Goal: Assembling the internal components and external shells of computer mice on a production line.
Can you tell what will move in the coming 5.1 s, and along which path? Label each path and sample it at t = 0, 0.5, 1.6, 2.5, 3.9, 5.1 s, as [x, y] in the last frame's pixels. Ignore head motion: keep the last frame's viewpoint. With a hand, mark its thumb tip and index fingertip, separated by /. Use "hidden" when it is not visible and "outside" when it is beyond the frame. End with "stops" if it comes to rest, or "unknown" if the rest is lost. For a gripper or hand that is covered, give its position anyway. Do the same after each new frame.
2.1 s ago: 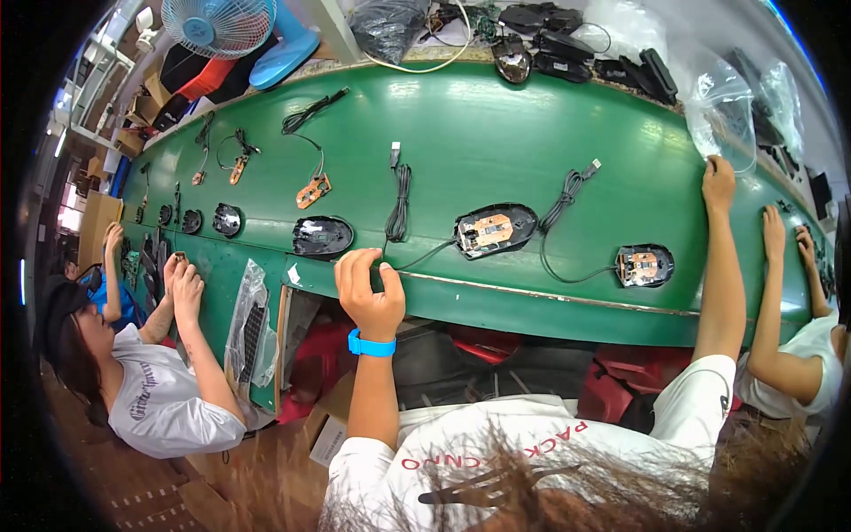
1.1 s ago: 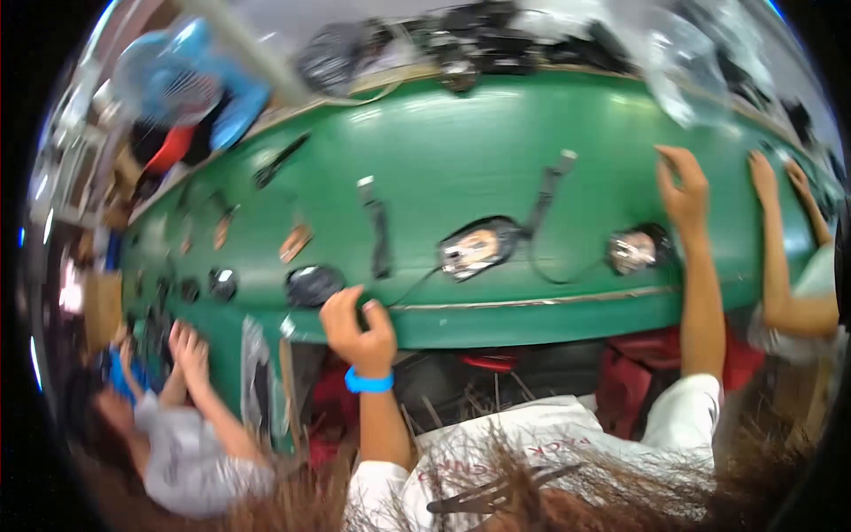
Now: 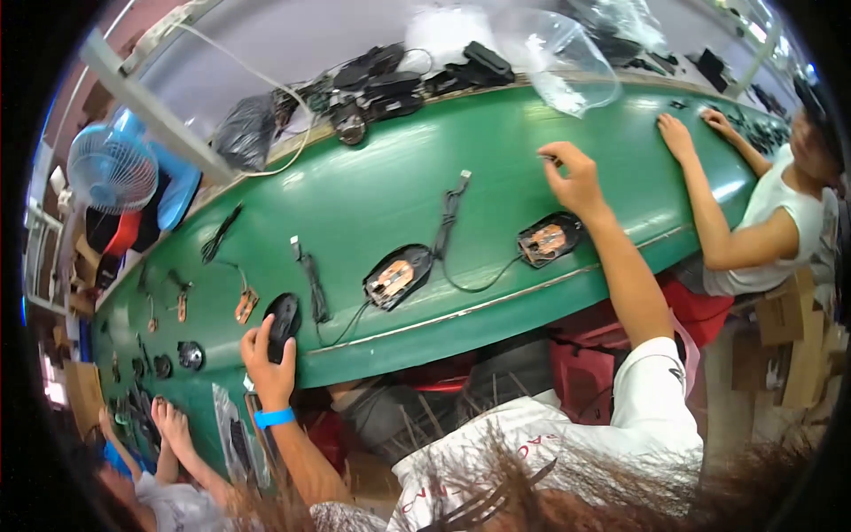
orange circuit board with USB cable: [246, 306] [246, 306] [246, 306] [246, 306] [246, 306] [256, 285]
small clear plastic lens: [545, 157] [559, 159] [545, 160] [530, 174] [304, 313] [304, 313]
left hand: [289, 343]/[269, 318] [297, 332]/[270, 324] [286, 335]/[260, 307] [301, 337]/[273, 302] [310, 340]/[297, 313] [273, 286]/[228, 275]
right hand: [548, 159]/[543, 149] [562, 159]/[556, 149] [555, 161]/[550, 154] [539, 175]/[538, 169] [409, 222]/[402, 219] [292, 281]/[286, 262]

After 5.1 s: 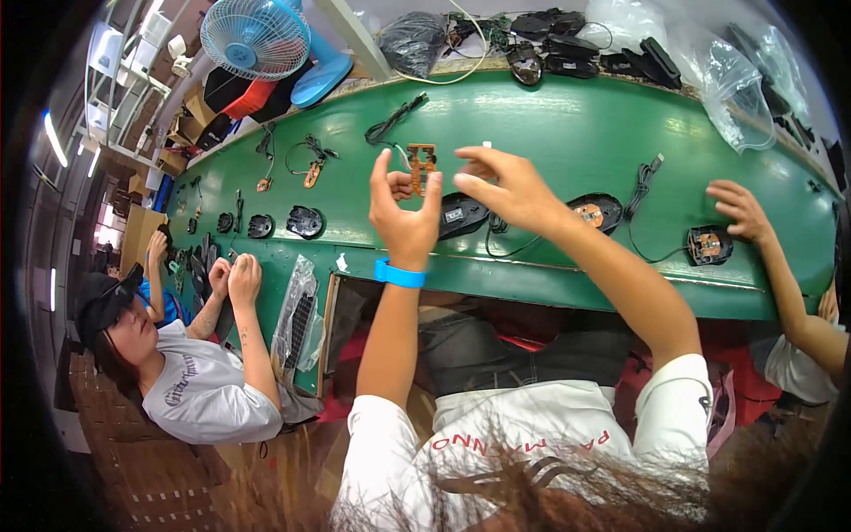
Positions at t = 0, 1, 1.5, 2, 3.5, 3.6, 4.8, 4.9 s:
orange circuit board with USB cable: [422, 169] [457, 181] [472, 198] [461, 202] [470, 213] [470, 213] [469, 226] [471, 227]
left hand: [440, 176]/[393, 149] [420, 226]/[416, 215] [425, 229]/[423, 223] [430, 229]/[429, 224] [461, 252]/[461, 230] [462, 252]/[462, 230] [452, 264]/[464, 242] [450, 266]/[463, 245]
right hand: [467, 177]/[461, 159] [464, 200]/[450, 165] [482, 212]/[464, 179] [477, 221]/[461, 176] [491, 222]/[482, 206] [492, 223]/[482, 208] [503, 231]/[473, 229] [507, 236]/[477, 232]

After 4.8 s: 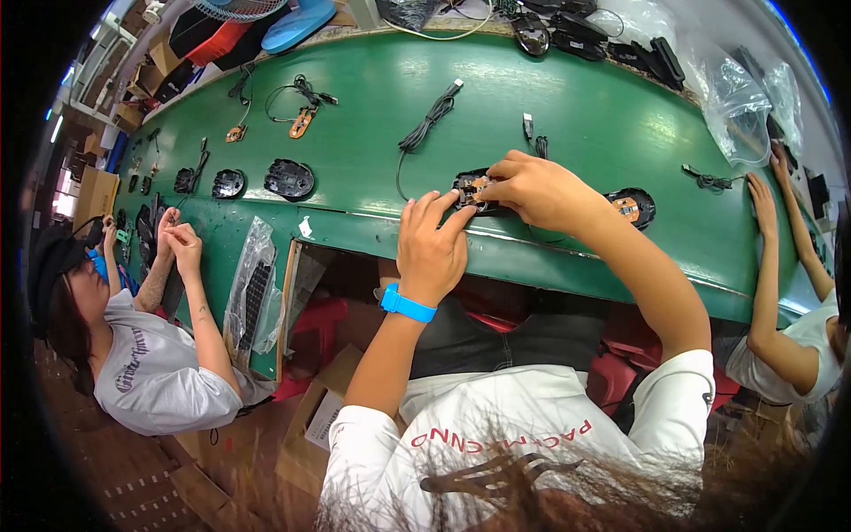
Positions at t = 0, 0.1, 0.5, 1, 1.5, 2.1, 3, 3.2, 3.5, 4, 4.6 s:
orange circuit board with USB cable: [479, 192] [480, 193] [480, 196] [486, 199] [482, 201] [485, 201] [496, 201] stops
left hand: [454, 231]/[470, 209] [452, 234]/[469, 212] [445, 238]/[472, 216] [450, 249]/[479, 219] [464, 258]/[485, 218] [458, 218]/[472, 198] [467, 218]/[477, 206] [469, 219]/[479, 209] [470, 217]/[477, 207] stops
right hand: [512, 201]/[481, 195] [516, 207]/[484, 199] [512, 219]/[483, 200] [521, 224]/[494, 204] [520, 229]/[492, 207] [515, 236]/[491, 209] [536, 224]/[513, 206] [532, 230]/[511, 213] [522, 220]/[505, 201] [526, 219]/[514, 206] [532, 228]/[510, 210]

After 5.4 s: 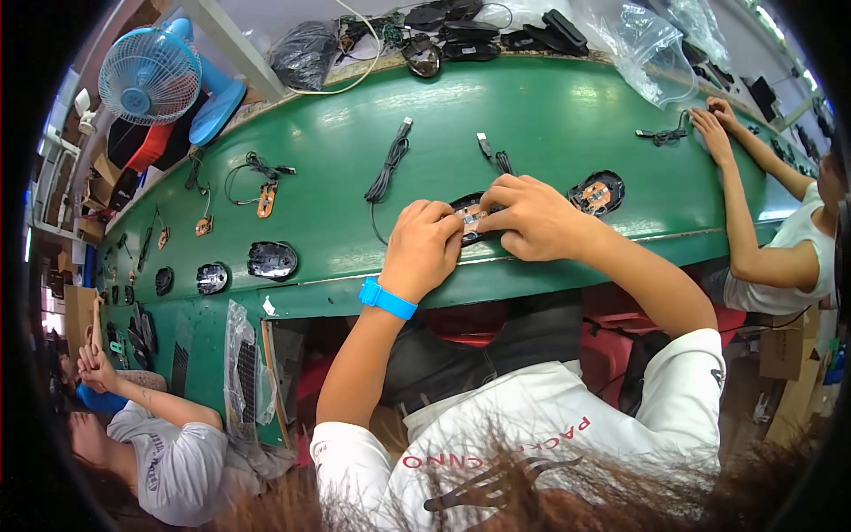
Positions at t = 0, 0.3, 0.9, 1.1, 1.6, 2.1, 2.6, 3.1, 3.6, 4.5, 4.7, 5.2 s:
small clear plastic lens: hidden hidden hidden hidden hidden hidden hidden hidden hidden [627, 118] [611, 139] hidden
left hand: [457, 232]/[457, 228] [456, 232]/[458, 224] [455, 229]/[458, 221] [446, 235]/[451, 224] [361, 262]/[360, 249] [357, 264]/[353, 252] [357, 268]/[352, 255] [358, 269]/[352, 258] [343, 277]/[338, 266] [333, 273]/[328, 259] stops
right hand: [506, 236]/[484, 228] [498, 239]/[483, 234] [586, 180]/[564, 163] [607, 177]/[589, 157] [633, 121]/[632, 95] [643, 91]/[642, 79] [645, 97]/[642, 86] [651, 92]/[650, 82] [628, 96]/[623, 89] [628, 121]/[628, 114] [610, 137]/[607, 128] [598, 144]/[595, 135]

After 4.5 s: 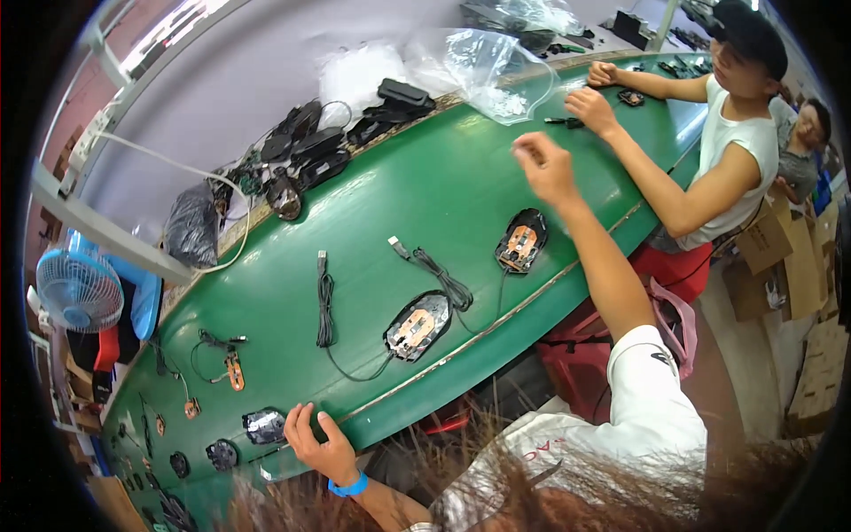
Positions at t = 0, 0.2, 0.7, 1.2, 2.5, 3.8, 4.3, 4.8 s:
black mouse bottom shell: [266, 426] [266, 426] [266, 426] [266, 426] [266, 426] [266, 426] [266, 426] [288, 419]
small clear plastic lens: [516, 148] [509, 178] hidden hidden hidden hidden hidden hidden
left hand: [318, 418]/[308, 408] [316, 417]/[307, 409] [317, 418]/[306, 409] [320, 417]/[309, 408] [313, 422]/[307, 415] [316, 421]/[310, 412] [316, 433]/[307, 428] [306, 431]/[267, 402]
right hand: [518, 151]/[515, 143] [507, 176]/[500, 170] [498, 191]/[492, 183] [496, 201]/[489, 195] [495, 201]/[489, 196] [508, 202]/[503, 201] [514, 191]/[505, 188] [503, 188]/[495, 185]

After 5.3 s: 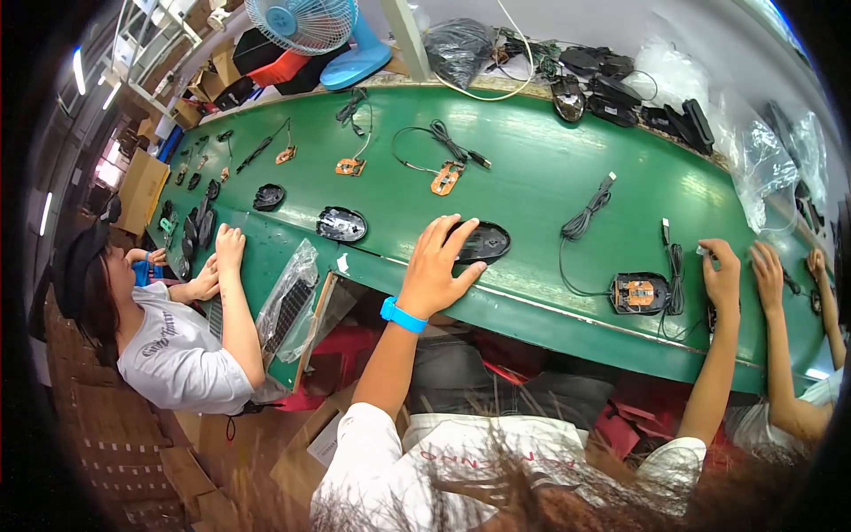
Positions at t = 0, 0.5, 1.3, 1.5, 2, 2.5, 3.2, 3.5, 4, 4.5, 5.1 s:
black mouse bottom shell: [477, 243] [477, 247] [473, 248] [479, 250] [488, 250] stops
orange circuit board with USB cable: [447, 178] [447, 178] [447, 178] [447, 178] [447, 178] [456, 180] [483, 200] [479, 203] [491, 207] [517, 239] [513, 242]
small clear plastic lens: [701, 250] [518, 243] [479, 248] [479, 249] [492, 254] [492, 254] [492, 254] [492, 254] [492, 254] [492, 254] hidden
left hand: [479, 265]/[471, 218] [480, 271]/[469, 215] [483, 272]/[478, 220] [482, 276]/[482, 232] [479, 281]/[481, 248] [439, 184]/[438, 174] [475, 215]/[471, 210] [468, 214]/[466, 210] [469, 231]/[466, 215] [455, 258]/[455, 253] [468, 257]/[468, 253]
right hand: [708, 253]/[706, 240] [533, 250]/[521, 239] [496, 252]/[484, 250] [514, 246]/[499, 240] [596, 258]/[587, 248] [587, 256]/[582, 250] [483, 196]/[502, 193] [474, 207]/[492, 205] [492, 223]/[497, 204] [526, 256]/[529, 235] [521, 264]/[523, 244]

